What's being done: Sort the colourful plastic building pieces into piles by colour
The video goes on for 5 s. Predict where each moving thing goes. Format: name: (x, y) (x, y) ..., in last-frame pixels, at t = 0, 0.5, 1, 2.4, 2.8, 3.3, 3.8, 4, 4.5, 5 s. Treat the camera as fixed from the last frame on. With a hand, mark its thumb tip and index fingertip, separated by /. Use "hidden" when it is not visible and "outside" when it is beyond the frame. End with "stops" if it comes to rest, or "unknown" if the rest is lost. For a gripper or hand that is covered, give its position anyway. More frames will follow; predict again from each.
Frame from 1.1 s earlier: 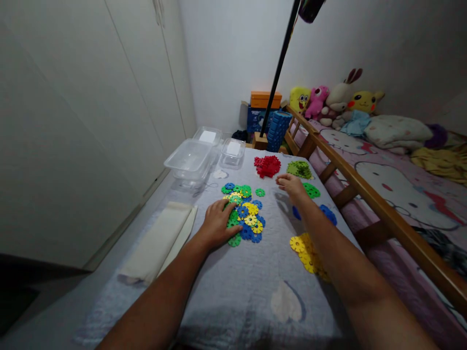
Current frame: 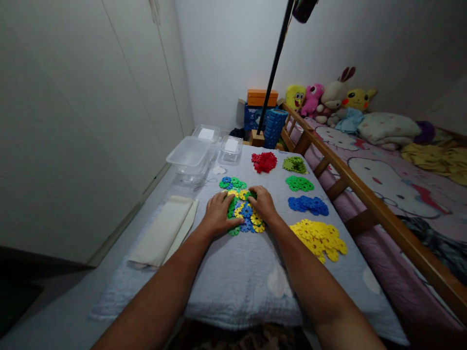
green plastic flower disc: (251, 194) (283, 184) hidden hidden hidden hidden hidden hidden hidden hidden
yellow plastic flower disc: hidden (258, 208) (258, 208) (257, 207) (308, 216) (337, 232) (335, 233) (335, 233) hidden hidden
left hand: (241, 219)/(235, 196) (241, 221)/(236, 198) (239, 218)/(236, 199) (238, 214)/(234, 199) (237, 212)/(233, 199) stops
right hand: (249, 198)/(247, 192) (283, 183)/(286, 183) unknown

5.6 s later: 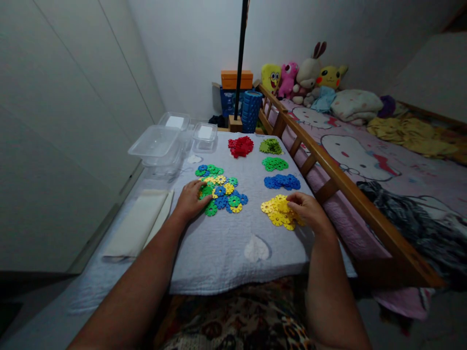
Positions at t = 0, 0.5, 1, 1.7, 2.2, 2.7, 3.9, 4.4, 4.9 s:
green plastic flower disc: (233, 201) (233, 201) (233, 201) (244, 191) (254, 175) (262, 162) stops
yellow plastic flower disc: (228, 190) (228, 190) (228, 190) (228, 190) (228, 190) (228, 190) (245, 186) (292, 201) (295, 204)
right hand: (288, 204)/(286, 202) (290, 206)/(286, 204) (248, 202)/(245, 198) (246, 188)/(246, 187) unknown

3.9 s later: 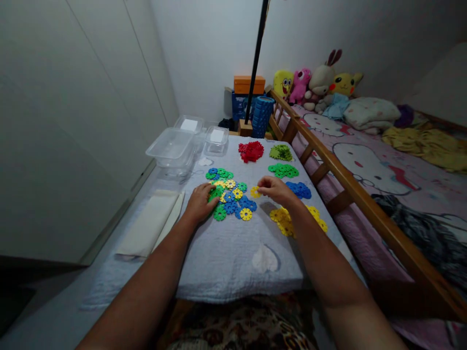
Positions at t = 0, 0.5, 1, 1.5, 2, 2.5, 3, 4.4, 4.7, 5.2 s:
yellow plastic flower disc: (255, 193) (303, 211) (306, 214) hidden hidden hidden hidden hidden hidden hidden
yellow plastic flower disc: (246, 214) (246, 214) (246, 214) (246, 214) (246, 215) (302, 213) (309, 219) hidden hidden hidden
yellow plastic flower disc: hidden (238, 194) (238, 194) (238, 194) (238, 194) (238, 194) (238, 194) (238, 194) (236, 194) (256, 199)
right hand: (257, 192)/(258, 190) (308, 211)/(307, 210) (310, 215)/(308, 213) (265, 213)/(262, 212) (250, 217)/(247, 213) (304, 216)/(304, 214) (312, 221)/(309, 219) (242, 196)/(236, 191) (238, 197)/(234, 190) (261, 197)/(258, 197)

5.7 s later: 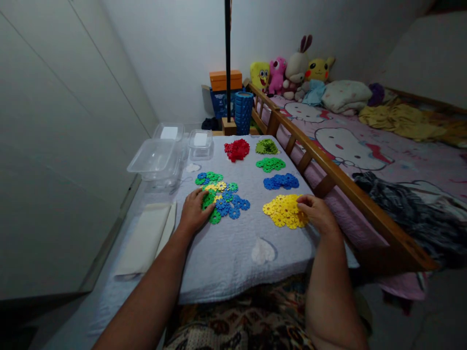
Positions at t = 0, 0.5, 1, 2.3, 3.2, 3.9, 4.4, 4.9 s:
blue plastic flower disc: (244, 204) (244, 204) (244, 204) (244, 204) (244, 204) (248, 201) (290, 175) (289, 178)
right hand: (298, 205)/(296, 203) (299, 204)/(298, 203) (256, 201)/(252, 202) (254, 183)/(252, 187) (256, 192)/(253, 190) (251, 199)/(246, 197) (293, 176)/(293, 174) (293, 175)/(290, 173)

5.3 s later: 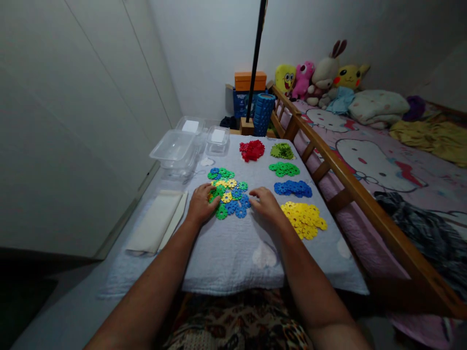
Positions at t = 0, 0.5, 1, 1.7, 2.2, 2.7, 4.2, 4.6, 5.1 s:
blue plastic flower disc: (246, 201) (248, 201) (275, 184) (273, 185) (265, 188) (277, 185) hidden hidden hidden
blue plastic flower disc: (241, 212) (241, 212) (241, 212) (241, 212) (241, 212) (241, 212) (260, 191) (290, 184) hidden
left hand: (219, 197)/(217, 190) (219, 197)/(217, 190) (218, 197)/(217, 190) (218, 197)/(217, 190) (219, 197)/(217, 190) (219, 197)/(218, 190) (229, 206)/(225, 191) stops
right hand: (251, 199)/(249, 195) (246, 202)/(246, 198) (279, 183)/(276, 183) (276, 183)/(274, 181) (265, 191)/(265, 188) (281, 182)/(278, 181) (264, 189)/(260, 189) (294, 184)/(291, 182) (284, 182)/(280, 180)

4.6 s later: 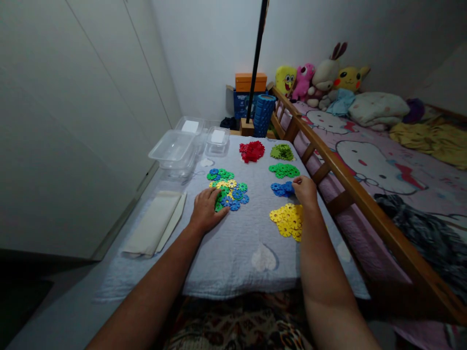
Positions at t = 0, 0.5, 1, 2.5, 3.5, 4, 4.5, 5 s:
blue plastic flower disc: (244, 199) (244, 199) (243, 198) (299, 188) hidden hidden hidden hidden
blue plastic flower disc: hidden hidden hidden hidden (236, 204) (238, 204) (241, 203) (248, 195)
left hand: (227, 207)/(222, 192) (226, 204)/(222, 193) (224, 218)/(218, 193) (219, 208)/(217, 193) (221, 207)/(215, 195) (223, 208)/(218, 193) (212, 213)/(212, 196) (215, 206)/(214, 193)
right hand: (294, 185)/(291, 183) (284, 183)/(280, 182) (241, 202)/(242, 195) (301, 190)/(298, 185) (237, 207)/(236, 200) (237, 208)/(235, 201) (241, 208)/(237, 199) (247, 201)/(245, 191)

